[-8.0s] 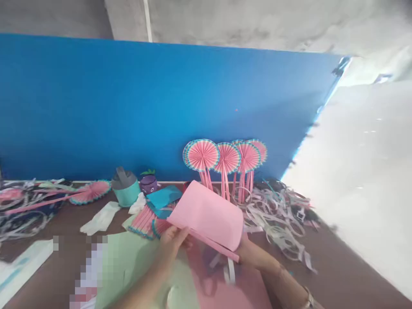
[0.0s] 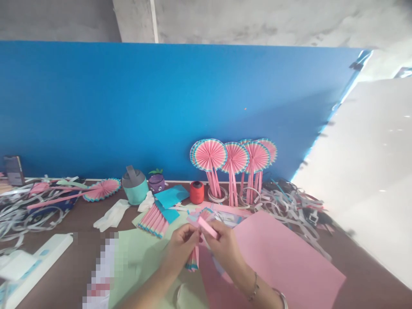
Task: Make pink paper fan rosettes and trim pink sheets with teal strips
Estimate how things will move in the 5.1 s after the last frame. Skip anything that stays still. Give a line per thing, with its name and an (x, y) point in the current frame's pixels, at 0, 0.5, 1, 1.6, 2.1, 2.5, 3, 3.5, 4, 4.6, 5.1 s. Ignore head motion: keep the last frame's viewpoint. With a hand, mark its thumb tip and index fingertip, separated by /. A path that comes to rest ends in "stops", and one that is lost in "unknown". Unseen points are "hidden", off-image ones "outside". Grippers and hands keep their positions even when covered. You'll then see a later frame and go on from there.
narrow folded pink paper strip: (209, 228) (207, 226) (206, 225) (210, 222) (205, 226) (205, 226) (246, 202) (221, 224) (225, 224) (215, 219) (207, 212)
pleated pink fan with teal trim: (194, 251) (195, 256) (195, 258) (196, 259) (196, 259) (196, 260) (196, 244) (198, 262) (199, 239) (188, 217) (176, 214)
left hand: (201, 231)/(200, 238) (200, 234)/(201, 242) (200, 237)/(203, 244) (201, 240)/(204, 245) (201, 239)/(205, 243) (202, 240)/(205, 243) (203, 234)/(200, 243) (209, 254)/(207, 261) (195, 224)/(202, 232) (194, 220)/(197, 219) (182, 214)/(185, 215)
right hand: (206, 233)/(201, 237) (206, 231)/(208, 239) (206, 233)/(210, 242) (207, 235)/(208, 241) (206, 235)/(208, 242) (209, 238)/(208, 241) (237, 206)/(239, 211) (218, 240)/(213, 239) (229, 246)/(228, 247) (208, 231)/(209, 235) (215, 217)/(211, 229)

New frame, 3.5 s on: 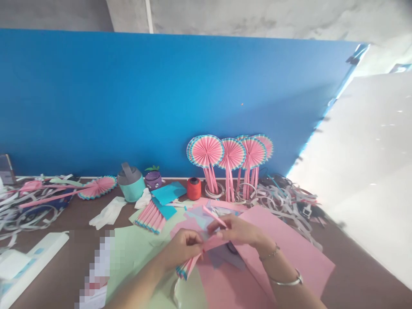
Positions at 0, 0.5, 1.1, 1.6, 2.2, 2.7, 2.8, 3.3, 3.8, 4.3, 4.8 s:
narrow folded pink paper strip: (217, 219) (221, 219) (212, 215) (203, 208) (201, 219) (202, 220) (202, 220) (201, 220) (200, 221) (198, 221) (198, 225)
pleated pink fan with teal trim: (195, 256) (196, 234) (185, 213) (173, 210) (173, 211) (173, 210) (174, 210) (174, 211) (174, 213) (171, 214) (174, 211)
left hand: (206, 248)/(203, 255) (191, 219)/(199, 227) (191, 216)/(194, 214) (179, 210)/(182, 211) (179, 211)/(183, 210) (180, 211)/(184, 211) (181, 211)/(184, 211) (181, 211)/(184, 213) (187, 215)/(187, 219) (185, 213)/(187, 218) (189, 215)/(192, 218)
right hand: (214, 234)/(209, 233) (226, 240)/(224, 241) (204, 226)/(206, 230) (211, 212)/(208, 224) (207, 223)/(202, 228) (207, 223)/(200, 227) (207, 223)/(200, 226) (207, 223)/(200, 225) (207, 224)/(199, 226) (205, 224)/(205, 225) (204, 227)/(199, 216)

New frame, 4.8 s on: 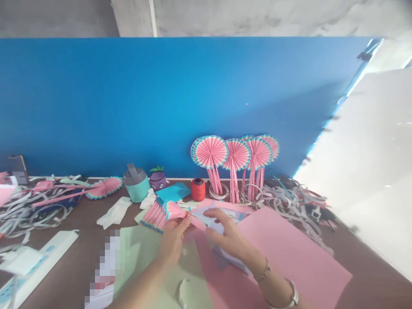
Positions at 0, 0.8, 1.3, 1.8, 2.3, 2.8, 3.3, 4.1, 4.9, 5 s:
pink paper sheet: (291, 254) (291, 254) (291, 254) (291, 254) (291, 254) (291, 254) (289, 256) (265, 253) (250, 236) (235, 227)
narrow folded pink paper strip: (203, 227) (207, 235) (206, 228) (217, 215) (220, 211) (218, 213) (217, 220) (217, 220) hidden hidden
pleated pink fan with teal trim: (178, 212) (185, 216) (182, 214) (182, 212) (186, 212) (191, 218) (187, 221) stops
left hand: (194, 216)/(196, 219) (199, 222)/(196, 222) (192, 217)/(193, 218) (191, 218)/(190, 213) (183, 217)/(183, 205) (193, 219)/(181, 204) (191, 225)/(185, 205) (211, 257)/(223, 246) (204, 241)/(201, 215) (202, 242)/(205, 222)
right hand: (209, 229)/(204, 217) (208, 240)/(206, 243) (208, 233)/(206, 234) (219, 218)/(214, 214) (224, 214)/(218, 208) (231, 215)/(223, 203) (239, 234)/(241, 231) (226, 242)/(222, 243) (220, 239)/(216, 240) (211, 247)/(208, 247)

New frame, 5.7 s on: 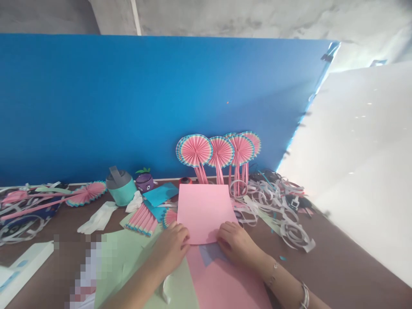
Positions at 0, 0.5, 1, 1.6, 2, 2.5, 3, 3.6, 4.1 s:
pink paper sheet: (205, 214) (201, 217) (199, 218) (199, 219) (199, 218) (200, 218) (201, 220) (194, 217) (197, 218)
left hand: (185, 242)/(188, 245) (182, 245)/(184, 253) (178, 248)/(181, 257) (177, 250)/(186, 249) (181, 263)/(199, 249) (183, 266)/(198, 249) (176, 272)/(193, 252) (175, 271)/(190, 249) (160, 258)/(169, 254)
right hand: (223, 238)/(221, 244) (225, 242)/(225, 248) (228, 239)/(229, 247) (226, 238)/(229, 245) (227, 238)/(224, 235) (209, 260)/(202, 252) (244, 254)/(236, 258) (222, 243)/(219, 248) (227, 244)/(224, 252)

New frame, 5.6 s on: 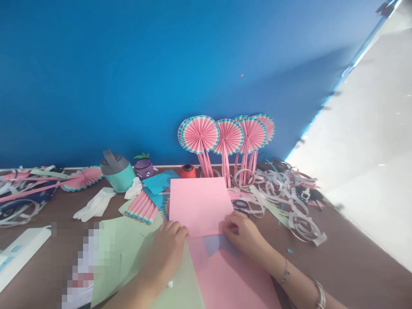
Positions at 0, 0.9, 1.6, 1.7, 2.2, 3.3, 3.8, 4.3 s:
left hand: (179, 235)/(187, 240) (179, 253)/(196, 235) (170, 252)/(183, 247) (172, 251)/(184, 248) (173, 247)/(185, 247) (175, 244)/(185, 244) (180, 232)/(188, 238) (175, 241)/(187, 242)
right hand: (229, 226)/(230, 234) (228, 247)/(213, 233) (238, 233)/(234, 240) (237, 231)/(234, 239) (231, 231)/(230, 238) (233, 231)/(230, 237) (230, 225)/(227, 231) (234, 230)/(230, 236)

